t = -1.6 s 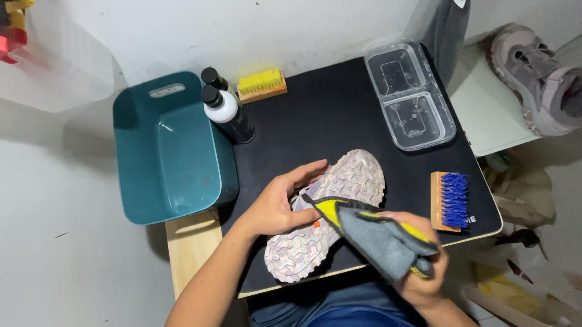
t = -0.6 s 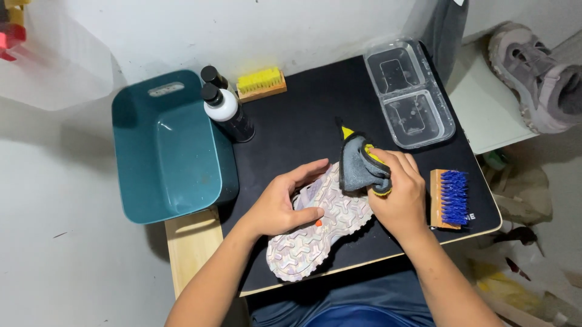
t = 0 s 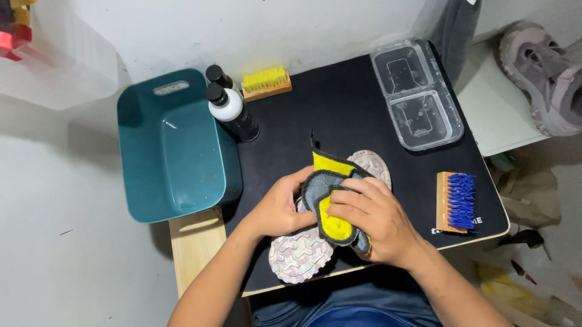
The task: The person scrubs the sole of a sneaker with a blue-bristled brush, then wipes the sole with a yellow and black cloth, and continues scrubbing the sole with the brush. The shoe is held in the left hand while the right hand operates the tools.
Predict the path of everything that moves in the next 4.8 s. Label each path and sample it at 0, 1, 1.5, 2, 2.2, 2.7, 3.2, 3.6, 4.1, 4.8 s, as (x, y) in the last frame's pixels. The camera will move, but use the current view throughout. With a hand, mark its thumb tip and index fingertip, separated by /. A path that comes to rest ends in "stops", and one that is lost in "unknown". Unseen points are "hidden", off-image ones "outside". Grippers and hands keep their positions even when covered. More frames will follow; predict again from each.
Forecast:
yellow and gray cloth: (336, 201) (346, 231) (424, 193) (367, 205) (347, 251) (362, 224) (342, 262) (472, 212) (337, 219) (464, 211)
left hand: (327, 216)/(338, 172) (326, 217)/(332, 161) (327, 217)/(331, 162) (328, 213)/(331, 163) (326, 214)/(330, 162) (325, 194)/(330, 163) (330, 195)/(330, 164) (324, 185)/(331, 165) (325, 189)/(330, 166) (328, 181)/(336, 164)
right hand: (334, 232)/(326, 210) (348, 261)/(340, 238) (438, 207)/(427, 174) (359, 236)/(348, 208) (344, 279)/(332, 245) (367, 244)/(362, 203) (348, 279)/(333, 263) (523, 270)/(549, 272) (337, 268)/(317, 231) (500, 237)/(513, 200)

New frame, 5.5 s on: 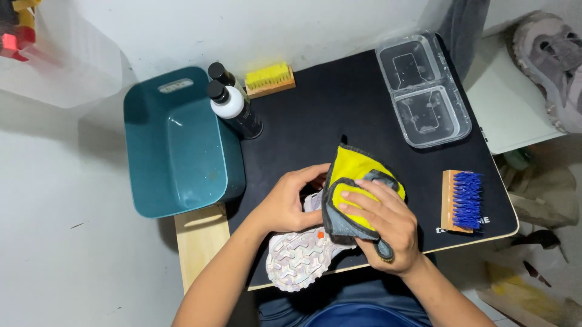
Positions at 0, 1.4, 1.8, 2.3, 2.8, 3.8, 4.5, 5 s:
yellow and gray cloth: (359, 193) (400, 194) (342, 79) (320, 67) (328, 70) stops
blue-bristled wooden brush: (462, 201) (462, 201) (462, 201) (462, 201) (462, 201) (479, 219) (495, 168) (433, 94)
right hand: (356, 225)/(342, 208) (414, 200)/(406, 203) (344, 87)/(338, 64) (321, 99)/(310, 62) (418, 156)/(432, 111) (480, 237)/(448, 183) (492, 162)/(502, 132) (434, 107)/(445, 67)

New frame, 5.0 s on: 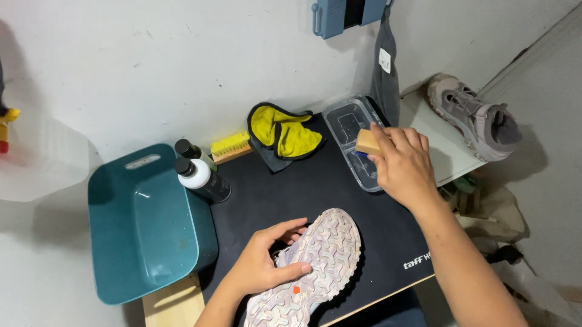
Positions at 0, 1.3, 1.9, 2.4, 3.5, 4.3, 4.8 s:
blue-bristled wooden brush: (370, 145) (384, 149) (385, 152) (384, 150) (393, 150) (395, 146) (399, 149)
left hand: (309, 266)/(308, 220) (305, 267)/(306, 219) (302, 264)/(305, 217) (306, 268)/(306, 218) (300, 275)/(305, 223) (312, 269)/(310, 217) (313, 267)/(312, 220)
right hand: (373, 156)/(374, 125) (385, 157)/(394, 135) (388, 163)/(390, 142) (379, 158)/(397, 139) (383, 153)/(403, 132) (386, 151)/(408, 132) (394, 151)/(413, 134)

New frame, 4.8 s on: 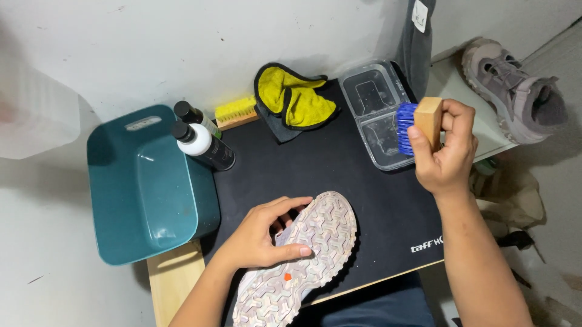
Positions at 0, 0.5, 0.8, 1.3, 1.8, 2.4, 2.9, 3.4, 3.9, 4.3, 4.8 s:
pale pink sneaker: (295, 264) (295, 263) (295, 264) (292, 265) (288, 270) (291, 269) (292, 269) (290, 269) (287, 270) (287, 270) (288, 275)
blue-bristled wooden brush: (420, 126) (421, 121) (423, 121) (419, 122) (417, 121) (393, 144) (351, 210) (352, 209) (317, 182) (347, 228) (346, 234)
right hand: (414, 128)/(440, 109) (408, 127)/(441, 106) (406, 126)/(441, 105) (401, 127)/(435, 108) (397, 127)/(430, 108) (388, 150)/(409, 123) (347, 216)/(347, 178) (347, 218)/(353, 179) (314, 190)/(312, 158) (342, 236)/(343, 202) (345, 245)/(351, 207)

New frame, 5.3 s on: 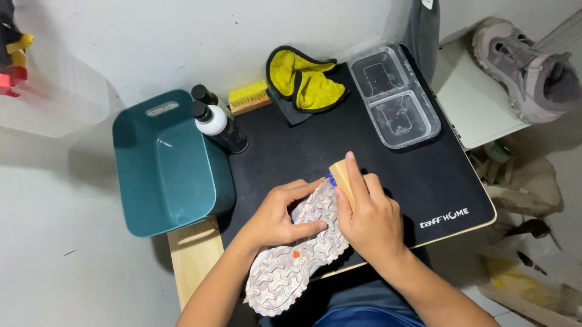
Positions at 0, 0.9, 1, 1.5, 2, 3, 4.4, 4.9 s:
pale pink sneaker: (302, 246) (304, 245) (304, 248) (300, 259) (302, 260) (303, 255) stops
blue-bristled wooden brush: (342, 182) (356, 233) (357, 232) (341, 219) (326, 167) (343, 236) (349, 238) (337, 200)
left hand: (325, 226)/(330, 179) (328, 223)/(327, 179) (327, 227)/(326, 181) (314, 230)/(305, 184) (316, 231)/(307, 184) (315, 224)/(299, 177) stops
right hand: (340, 192)/(350, 157) (352, 247)/(362, 212) (353, 243)/(364, 210) (336, 230)/(346, 194) (319, 172)/(332, 139) (339, 250)/(344, 211) (343, 253)/(358, 214) (332, 213)/(343, 176)

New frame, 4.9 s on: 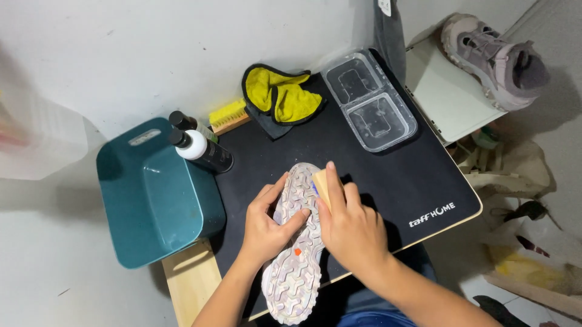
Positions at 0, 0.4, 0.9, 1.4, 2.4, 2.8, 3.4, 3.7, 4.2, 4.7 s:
blue-bristled wooden brush: (323, 189) (326, 186) (342, 215) (320, 152) (341, 207) (322, 155) (354, 251) (377, 235) (386, 226) (386, 232)
right hand: (320, 201)/(326, 166) (324, 194)/(331, 160) (338, 230)/(345, 190) (316, 163)/(325, 130) (338, 220)/(348, 182) (320, 164)/(329, 132) (355, 262)/(355, 220) (386, 227)/(367, 197) (387, 236)/(369, 195) (375, 245)/(384, 194)

